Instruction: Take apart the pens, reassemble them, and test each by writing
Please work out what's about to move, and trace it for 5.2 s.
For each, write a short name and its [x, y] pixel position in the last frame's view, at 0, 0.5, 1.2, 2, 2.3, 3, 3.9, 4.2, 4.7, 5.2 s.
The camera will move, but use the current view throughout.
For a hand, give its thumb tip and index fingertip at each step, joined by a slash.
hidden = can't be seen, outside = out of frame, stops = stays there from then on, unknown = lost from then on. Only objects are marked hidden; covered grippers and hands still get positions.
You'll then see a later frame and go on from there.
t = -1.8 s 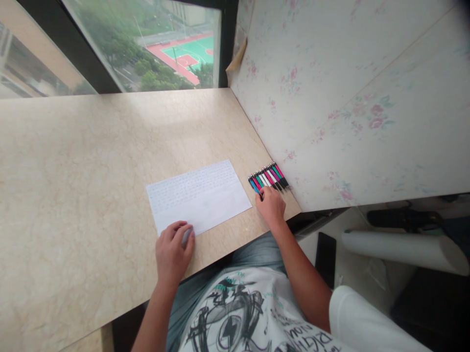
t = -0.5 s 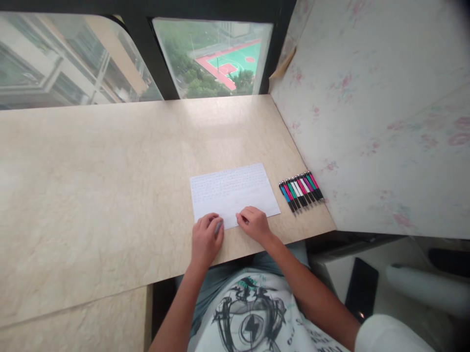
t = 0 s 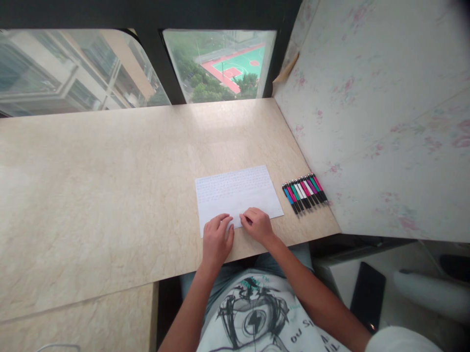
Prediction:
bunch of colored pens: [305, 194] [305, 194] [305, 194] [305, 194] [305, 194] [310, 186] [309, 183] [303, 183] [301, 183] [216, 215]
left hand: [231, 227]/[233, 220] [237, 232]/[242, 229] [235, 232]/[239, 231] [234, 230]/[238, 231] [235, 230]/[237, 230] [233, 232]/[237, 230] [233, 231]/[236, 230] [233, 231]/[236, 230] [246, 232]/[250, 234] [213, 216]/[220, 215]
right hand: [243, 216]/[247, 224] [241, 220]/[244, 226] [240, 222]/[242, 228] [244, 216]/[246, 224] [290, 195]/[297, 186] [298, 194]/[297, 191] [307, 188]/[315, 186] [305, 189]/[308, 189] [305, 190]/[304, 188] [214, 222]/[215, 221]

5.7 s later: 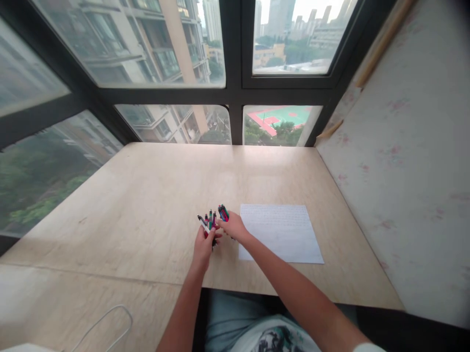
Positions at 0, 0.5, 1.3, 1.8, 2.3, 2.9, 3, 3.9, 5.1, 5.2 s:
pink pen: hidden hidden [208, 227] [211, 234] [211, 234] [211, 234] [211, 234] [211, 234] [212, 229] [224, 229]
left hand: [216, 227]/[213, 222] [208, 223]/[207, 211] [212, 230]/[210, 217] [207, 229]/[203, 220] [265, 271]/[267, 280] [290, 268]/[288, 279] [290, 267]/[289, 278] [241, 243]/[241, 245] [216, 234]/[212, 238] [227, 236]/[223, 240]
right hand: [217, 222]/[220, 221] [218, 221]/[218, 216] [228, 224]/[226, 214] [232, 225]/[228, 216] [284, 261]/[286, 275] [292, 259]/[296, 274] [292, 259]/[297, 274] [288, 261]/[293, 277] stops

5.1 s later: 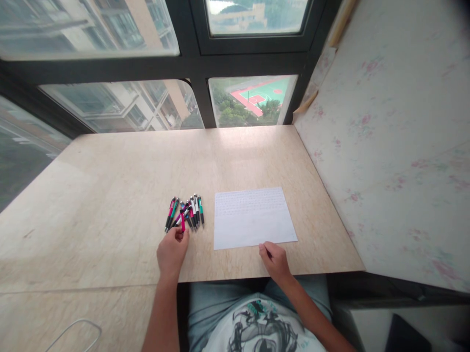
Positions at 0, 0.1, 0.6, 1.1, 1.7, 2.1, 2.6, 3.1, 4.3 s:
pink pen: [183, 225] [195, 224] [266, 242] [266, 231] [279, 225] [272, 227] [273, 228] [273, 226] [243, 232]
left hand: [187, 230]/[184, 234] [199, 231]/[195, 235] [261, 261]/[262, 258] [258, 252]/[258, 253] [237, 241]/[240, 237] [237, 240]/[241, 235] [236, 241]/[241, 236] [237, 241]/[241, 237] [248, 235]/[247, 231]
right hand: [261, 246]/[267, 260] [262, 245]/[265, 259] [261, 238]/[259, 240] [257, 244]/[257, 239] [273, 228]/[274, 220] [269, 233]/[279, 213] [269, 232]/[284, 212] [268, 231]/[283, 213] [253, 241]/[245, 231]

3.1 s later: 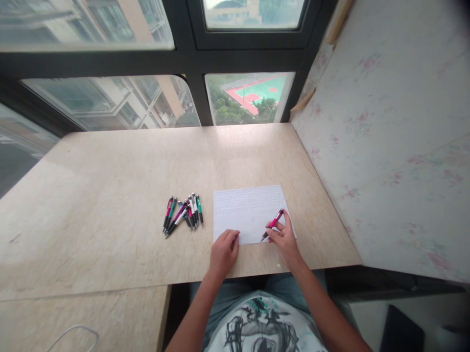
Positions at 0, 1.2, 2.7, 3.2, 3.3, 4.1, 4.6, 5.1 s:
pink pen: [273, 224] [243, 231] [235, 231] [235, 232] [235, 232] [223, 220] stops
silver pen tip cone: hidden [261, 241] [256, 233] [255, 231] [255, 231] [246, 204] [241, 201] [242, 198]
black rubber pen grip: hidden [255, 237] [249, 232] [249, 231] [249, 231] [234, 218] [229, 222] [233, 222]
left hand: [237, 240]/[241, 236] [249, 234]/[247, 229] [244, 231]/[244, 230] [246, 231]/[245, 229] [246, 231]/[246, 229] [229, 220]/[228, 218] [226, 223]/[225, 221] [231, 224]/[227, 218]
right hand: [269, 229]/[282, 211] [254, 239]/[245, 229] [255, 234]/[253, 234] [256, 232]/[254, 230] [256, 230]/[254, 236] [249, 206]/[245, 207] [244, 204]/[241, 204] [242, 211]/[241, 215]

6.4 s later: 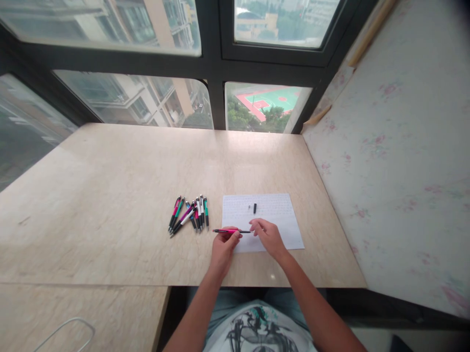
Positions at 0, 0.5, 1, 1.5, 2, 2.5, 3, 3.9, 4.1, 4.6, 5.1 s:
pink pen: [231, 231] [245, 231] [245, 229] [245, 226] [245, 227] [245, 227] [246, 227] [246, 221] [245, 220] [245, 223] [247, 224]
black front barrel tube: [245, 232] [258, 233] [256, 231] [258, 229] [257, 230] [258, 230] [259, 230] [260, 222] [259, 221] [260, 224] [262, 225]
left hand: [239, 233]/[236, 230] [249, 233]/[248, 232] [251, 229]/[249, 229] [251, 228]/[249, 227] [252, 229]/[250, 228] [251, 229]/[249, 228] [253, 229]/[251, 228] [253, 223]/[251, 221] [252, 223]/[251, 220] [253, 224]/[251, 222] [255, 227]/[253, 224]
right hand: [254, 222]/[249, 226] [257, 236]/[253, 237] [259, 235]/[253, 233] [262, 227]/[260, 237] [263, 229]/[261, 230] [265, 229]/[261, 239] [266, 228]/[263, 237] [266, 221]/[263, 224] [264, 224]/[263, 222] [267, 222]/[264, 232] [266, 227]/[264, 230]

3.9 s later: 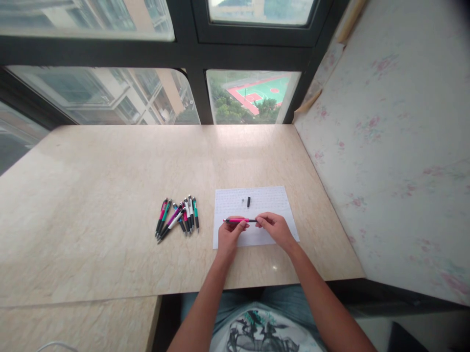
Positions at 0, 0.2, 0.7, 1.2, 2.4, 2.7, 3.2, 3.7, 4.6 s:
pink pen: [238, 220] [237, 219] [236, 222] [239, 223] [235, 229] [233, 229] [233, 228] stops
black front barrel tube: [252, 220] [251, 219] [252, 222] [254, 224] [258, 226] [258, 223] [258, 223] [257, 227] [253, 200]
left hand: [244, 222]/[243, 220] [244, 221]/[243, 219] [244, 223]/[243, 221] [246, 226]/[244, 222] [241, 230]/[239, 227] [238, 229]/[236, 226] [236, 228]/[235, 226] [236, 231]/[234, 227] [234, 230]/[231, 226]
right hand: [258, 219]/[256, 222] [257, 221]/[256, 219] [260, 220]/[258, 230] [258, 225]/[257, 228] [263, 226]/[260, 227] [264, 221]/[263, 224] [265, 222]/[263, 225] [264, 227]/[261, 228] [260, 206]/[258, 202]

